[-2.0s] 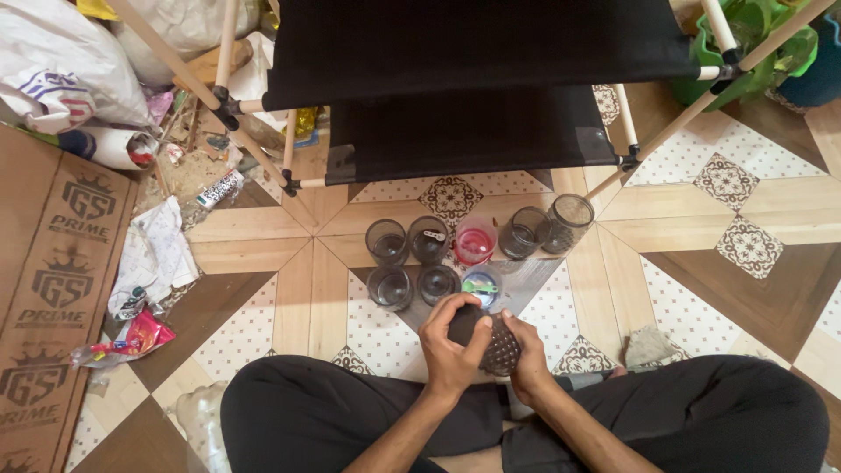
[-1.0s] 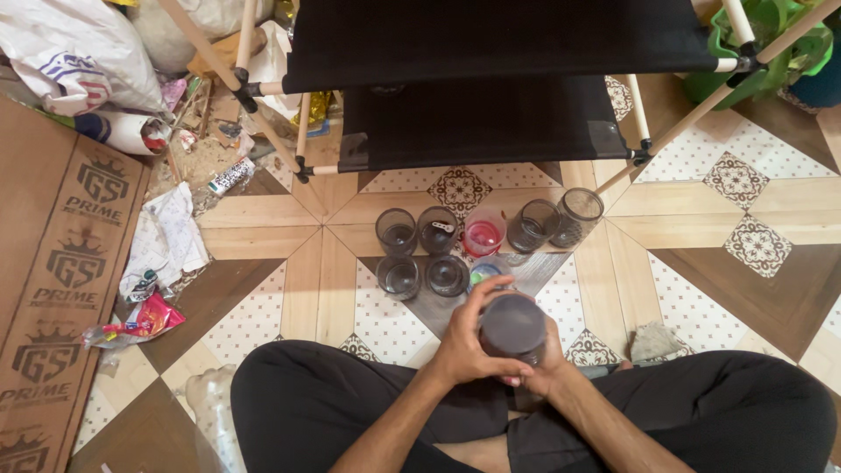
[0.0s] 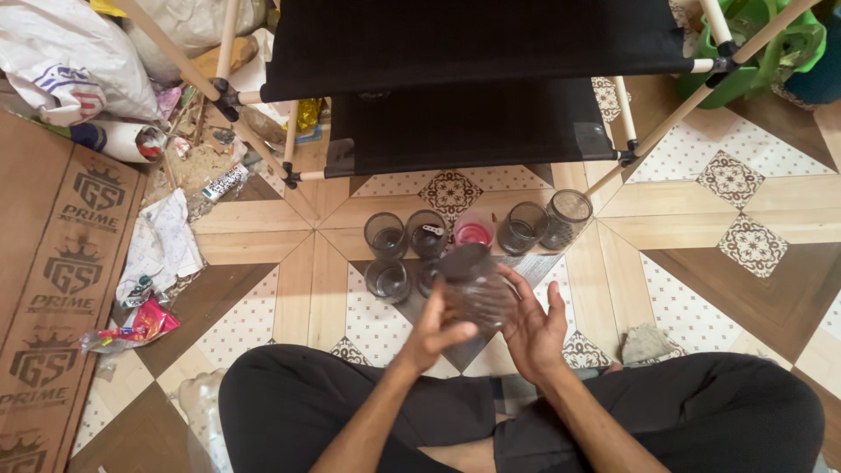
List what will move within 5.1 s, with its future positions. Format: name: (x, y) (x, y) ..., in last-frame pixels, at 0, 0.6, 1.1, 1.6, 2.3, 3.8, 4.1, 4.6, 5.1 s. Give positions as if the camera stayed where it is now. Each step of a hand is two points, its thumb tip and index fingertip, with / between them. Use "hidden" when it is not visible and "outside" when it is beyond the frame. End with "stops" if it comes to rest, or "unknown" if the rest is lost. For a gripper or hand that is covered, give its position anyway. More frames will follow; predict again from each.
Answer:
smoky textured jar with dark lid: (476, 286) (484, 300) (443, 273) (398, 178) (372, 115) (363, 112) stops
smoky textured jar: (430, 277) (430, 277) (430, 277) (430, 277) (430, 277) (439, 276) (434, 285) (480, 317) (500, 303)
left hand: (471, 329)/(459, 268) (501, 341)/(470, 272) (469, 297)/(426, 260) (437, 202)/(377, 175) (412, 128)/(340, 102) (436, 303)/(432, 252) (439, 316)/(418, 261) (473, 350)/(451, 280) (435, 318)/(435, 293)
right hand: (554, 282)/(496, 269) (519, 288)/(487, 285) (489, 296)/(474, 309) (481, 292)/(469, 317) (480, 297)/(466, 321) (474, 301)/(467, 312) (488, 292)/(475, 302) (509, 286)/(466, 291) (527, 284)/(487, 286)

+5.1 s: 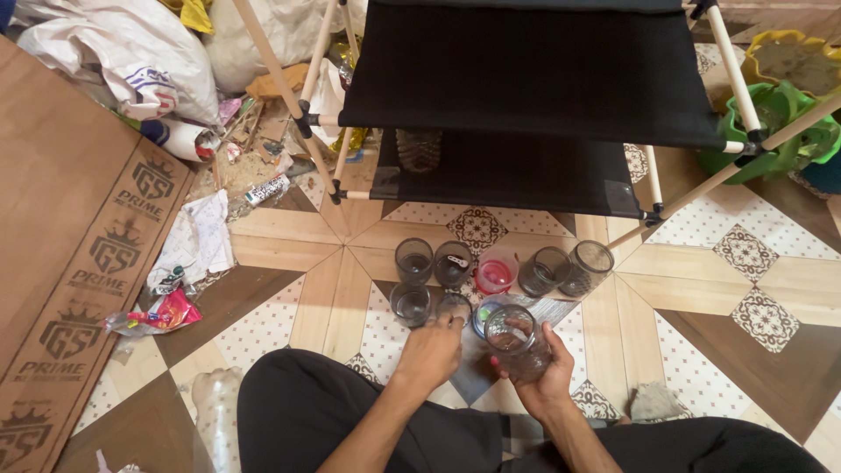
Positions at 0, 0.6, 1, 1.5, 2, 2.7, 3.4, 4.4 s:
smoky textured jar: (516, 342) (521, 337) (521, 338) (522, 337) (522, 335) (501, 327) (496, 333) (493, 333)
dark round jar lid: (453, 309) hidden hidden hidden (461, 350) (469, 309) (461, 317) (461, 318)
left hand: (454, 346)/(457, 321) (456, 365)/(453, 340) (450, 377)/(463, 335) (453, 367)/(455, 336) (478, 366)/(475, 351) (476, 320)/(462, 290) (467, 312)/(463, 305) (468, 311)/(464, 306)
right hand: (549, 325)/(509, 322) (556, 323)/(516, 320) (556, 324)/(515, 320) (552, 321)/(512, 319) (552, 318)/(513, 314) (526, 331)/(512, 306) (484, 360)/(503, 318) (483, 358)/(502, 317)

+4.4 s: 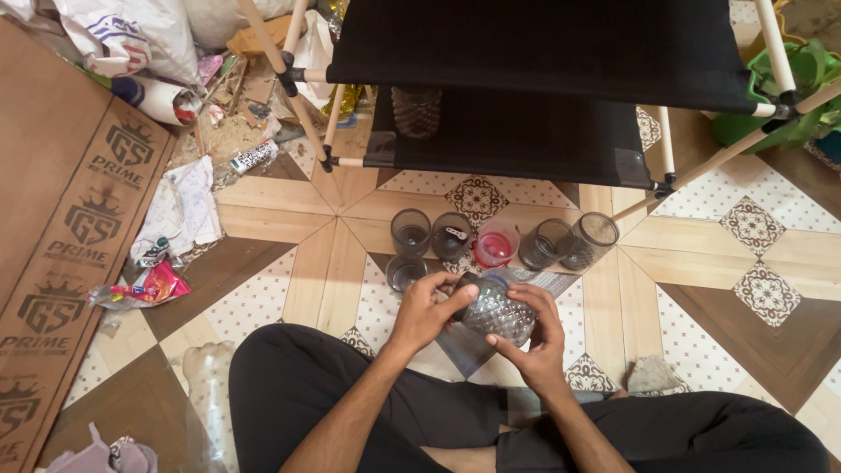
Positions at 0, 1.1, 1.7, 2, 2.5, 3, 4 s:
left hand: (472, 290)/(467, 284) (488, 307)/(475, 279) (477, 294)/(471, 289) (474, 293)/(468, 287) (478, 309)/(472, 276) (479, 308)/(472, 279) (484, 317)/(480, 279)
right hand: (488, 339)/(509, 296) (525, 312)/(510, 298) (497, 338)/(517, 293) (490, 342)/(512, 296) (503, 335)/(513, 292) (500, 339)/(514, 294) (511, 336)/(515, 294)

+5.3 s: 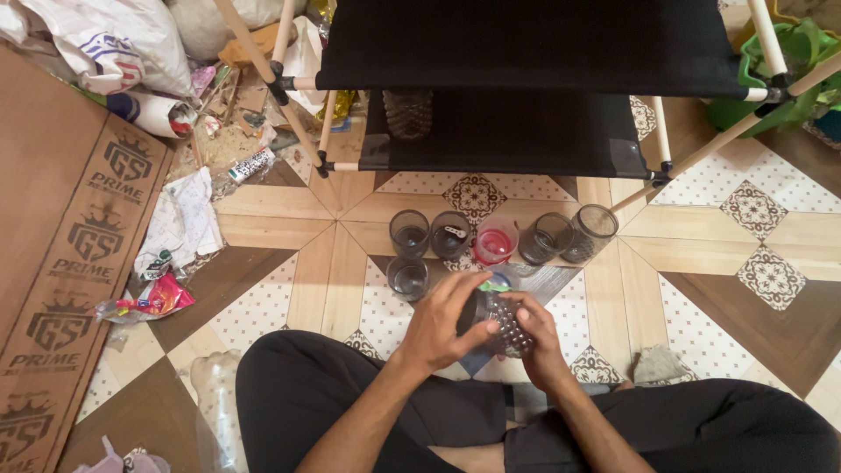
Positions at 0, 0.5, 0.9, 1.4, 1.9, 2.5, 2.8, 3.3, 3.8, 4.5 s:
smoky textured jar: (501, 325) (498, 327) (488, 334) (496, 327) (499, 333) (508, 346) (513, 373) (512, 375) (507, 359) (502, 327)
dark round jar lid: (469, 313) (468, 314) (463, 321) (473, 312) (478, 312) (489, 320) (498, 339) (501, 340) (496, 328) (478, 318)
left hand: (495, 325)/(487, 275) (477, 302)/(487, 291) (462, 290)/(480, 298) (475, 301)/(493, 285) (482, 301)/(493, 289) (505, 325)/(505, 305) (514, 344)/(516, 328) (518, 347)/(519, 331) (512, 334)/(511, 318) (489, 327)/(498, 290)
right hand: (524, 311)/(501, 300) (506, 327)/(504, 300) (477, 362)/(494, 312) (514, 319)/(502, 299) (514, 319)/(502, 306) (524, 336)/(510, 323) (527, 361)/(514, 349) (528, 363)/(517, 356) (525, 348)/(511, 335) (526, 306)/(498, 306)

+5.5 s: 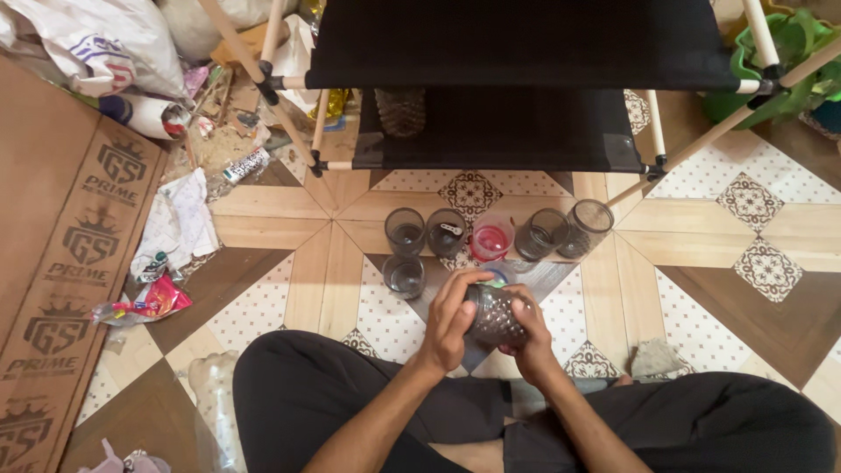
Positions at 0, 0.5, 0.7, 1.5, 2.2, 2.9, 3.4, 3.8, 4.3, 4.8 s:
smoky textured jar: (495, 317) (502, 315) (502, 314) (496, 328) (495, 325) (514, 320) (504, 297) (538, 147) hidden hidden
dark round jar lid: (470, 310) (474, 308) (472, 307) (468, 323) (470, 310) (516, 307) (505, 288) (548, 133) hidden hidden
left hand: (469, 304)/(486, 278) (468, 293)/(489, 280) (465, 291)/(488, 282) (485, 322)/(489, 299) (491, 312)/(477, 283) (531, 349)/(496, 281) (528, 319)/(487, 269) (565, 170)/(516, 124) (567, 81)/(542, 69) (548, 124)/(528, 94)
right hand: (520, 302)/(503, 295) (511, 315)/(510, 293) (504, 323)/(515, 290) (518, 304)/(495, 299) (523, 298)/(493, 302) (542, 303)/(501, 292) (562, 294)/(493, 281) (562, 282)/(505, 281) (552, 274)/(507, 279) (550, 273)/(509, 279)

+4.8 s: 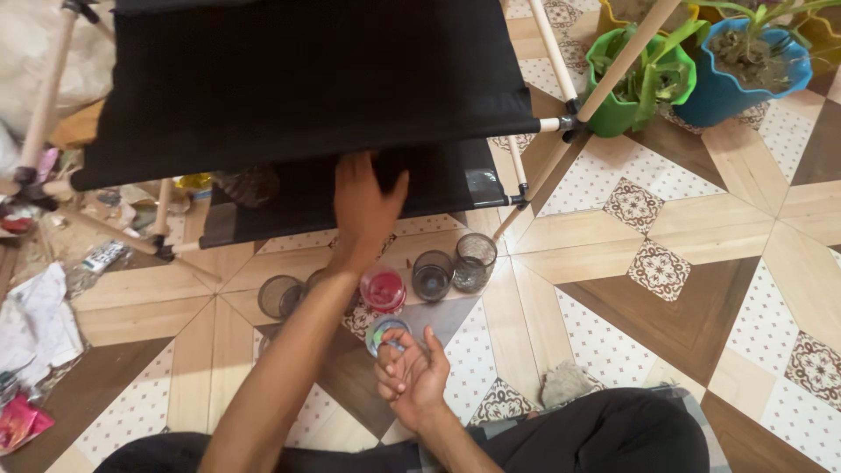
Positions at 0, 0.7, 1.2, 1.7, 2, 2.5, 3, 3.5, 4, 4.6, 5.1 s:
smoky textured jar: (277, 354) (275, 355) (307, 360) (326, 371) (321, 372) (282, 372) stops
dark round jar lid: hidden hidden hidden hidden hidden (329, 376) (348, 388) (343, 393) (330, 385) (348, 394) (350, 393)
left hand: (403, 178)/(377, 152) (280, 375)/(252, 332) (317, 390)/(297, 344) (335, 400)/(315, 355) (329, 398)/(309, 355) (291, 399)/(264, 348) stops
right hand: (431, 326)/(390, 340) (418, 332)/(390, 349) (410, 337)/(387, 352) (367, 427)/(382, 425) (366, 436)/(380, 431) (360, 430)/(342, 384) (364, 432)/(355, 390) (358, 433)/(352, 395) (355, 434)/(347, 392) (360, 438)/(352, 398) (361, 436)/(354, 397)

